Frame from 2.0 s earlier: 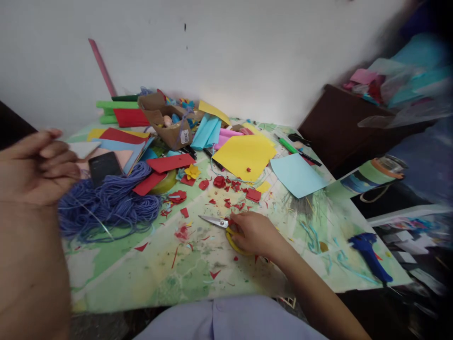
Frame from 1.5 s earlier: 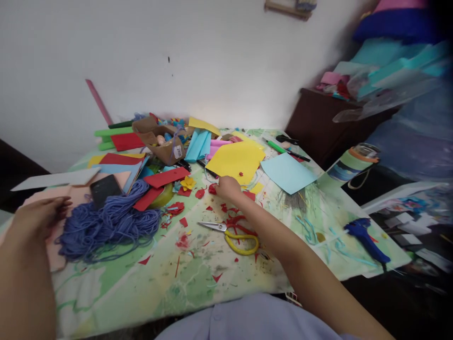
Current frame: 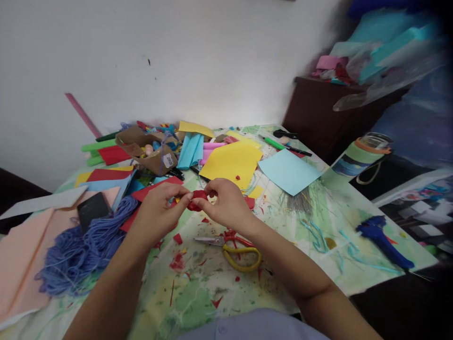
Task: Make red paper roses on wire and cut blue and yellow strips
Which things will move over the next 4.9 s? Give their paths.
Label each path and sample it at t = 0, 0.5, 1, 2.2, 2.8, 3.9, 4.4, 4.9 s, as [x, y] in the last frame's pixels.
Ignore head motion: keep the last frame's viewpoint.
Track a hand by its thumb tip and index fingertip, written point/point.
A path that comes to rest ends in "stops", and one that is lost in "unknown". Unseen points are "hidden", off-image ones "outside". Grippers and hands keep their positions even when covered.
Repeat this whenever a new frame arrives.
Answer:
red paper rose: [197, 200] [197, 202] hidden [141, 185] [176, 192] [182, 197] stops
right hand: [192, 200]/[204, 199] [196, 195]/[204, 199] [206, 186]/[209, 195] [184, 193]/[183, 191] [194, 182]/[194, 182] [255, 201]/[254, 209] [249, 210]/[252, 218] [246, 212]/[250, 221]

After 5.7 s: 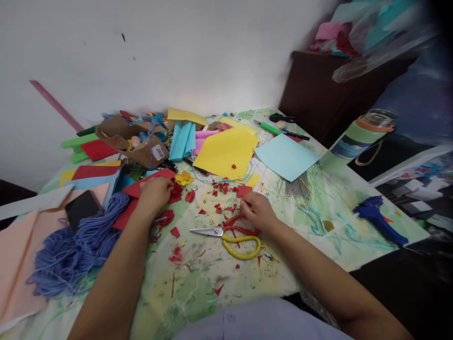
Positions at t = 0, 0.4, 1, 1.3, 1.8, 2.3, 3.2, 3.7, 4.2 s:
red paper rose: [176, 190] [168, 178] [215, 200] [218, 204] [221, 207] [247, 199] [245, 192] [230, 174] [206, 191]
left hand: [171, 187]/[173, 190] [170, 181]/[171, 177] [216, 199]/[215, 200] [219, 203]/[217, 206] [220, 202]/[219, 205] [223, 202]/[221, 204] [255, 290]/[256, 304] [199, 226]/[201, 228] [193, 186]/[198, 180]
right hand: [242, 203]/[248, 211] [242, 202]/[248, 210] [224, 207]/[225, 204] [225, 207]/[225, 209] [229, 208]/[230, 212] [250, 203]/[247, 199] [247, 198]/[249, 193] [234, 182]/[237, 183] [210, 191]/[211, 191]

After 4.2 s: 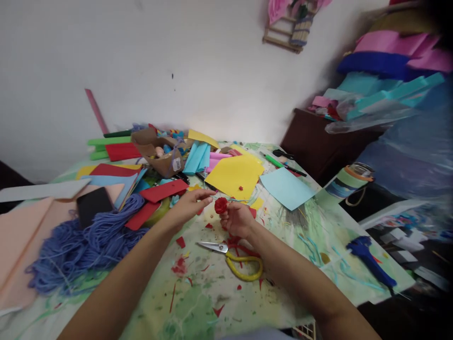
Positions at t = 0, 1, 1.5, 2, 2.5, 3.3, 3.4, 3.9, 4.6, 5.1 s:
red paper rose: [221, 205] [206, 194] [201, 197] [204, 195] [203, 189] [203, 197] [202, 197] [197, 196] [204, 188] [208, 192]
left hand: [216, 197]/[215, 193] [179, 177]/[179, 177] unknown
right hand: [225, 206]/[225, 205] [211, 195]/[210, 198] [206, 197]/[206, 197] [208, 190]/[207, 193] [208, 191]/[206, 190] [205, 196]/[202, 197] [204, 195]/[202, 197] [206, 193]/[202, 194] [213, 187]/[211, 187] [215, 191]/[214, 193]

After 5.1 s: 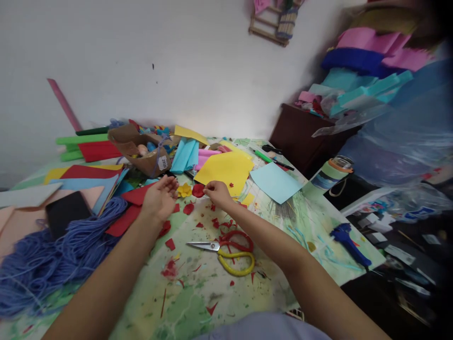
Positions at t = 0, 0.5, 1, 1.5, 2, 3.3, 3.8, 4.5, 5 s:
left hand: [167, 177]/[171, 178] [93, 158]/[94, 161] [94, 156]/[94, 161] outside/[16, 166] unknown
right hand: [205, 189]/[204, 192] [198, 196]/[196, 196] [208, 199]/[206, 197] [236, 223]/[230, 226] [241, 228]/[234, 229] [240, 238]/[234, 245] [241, 240]/[242, 249] [239, 223]/[246, 234] [238, 222]/[234, 223]

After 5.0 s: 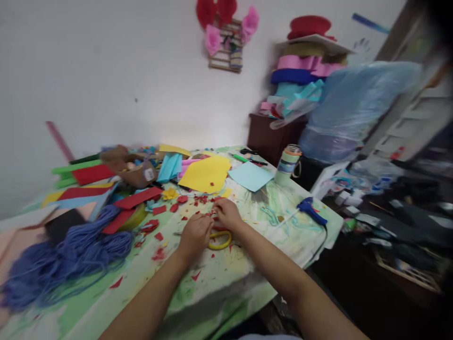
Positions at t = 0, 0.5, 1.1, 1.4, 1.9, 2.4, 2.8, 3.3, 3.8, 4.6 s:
bright blue paper sheet: hidden hidden hidden hidden [115, 192] [115, 192] [115, 192] hidden hidden [90, 197]
stack of light blue, red and yellow paper: [83, 197] [83, 197] [83, 197] [83, 197] [87, 193] [84, 192] [84, 191] [82, 191] [78, 184] [70, 172]
left hand: [214, 223]/[216, 225] [215, 225]/[215, 230] [133, 189]/[135, 191] [100, 202]/[99, 204] [111, 197]/[107, 201] [97, 199]/[94, 204] [91, 197]/[87, 196] [126, 197]/[119, 192] unknown
right hand: [216, 209]/[213, 210] [208, 216]/[213, 222] [207, 218]/[211, 228] stops

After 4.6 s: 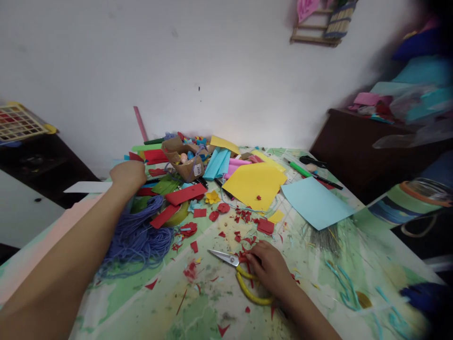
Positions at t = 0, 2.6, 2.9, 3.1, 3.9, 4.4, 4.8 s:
bright blue paper sheet: [145, 189] hidden hidden outside [248, 262] [239, 255] [239, 248]
stack of light blue, red and yellow paper: [136, 160] [148, 180] stops
right hand: [248, 253]/[248, 262] outside outside outside [299, 324]/[286, 313] [279, 306]/[276, 309] [274, 289]/[276, 304]

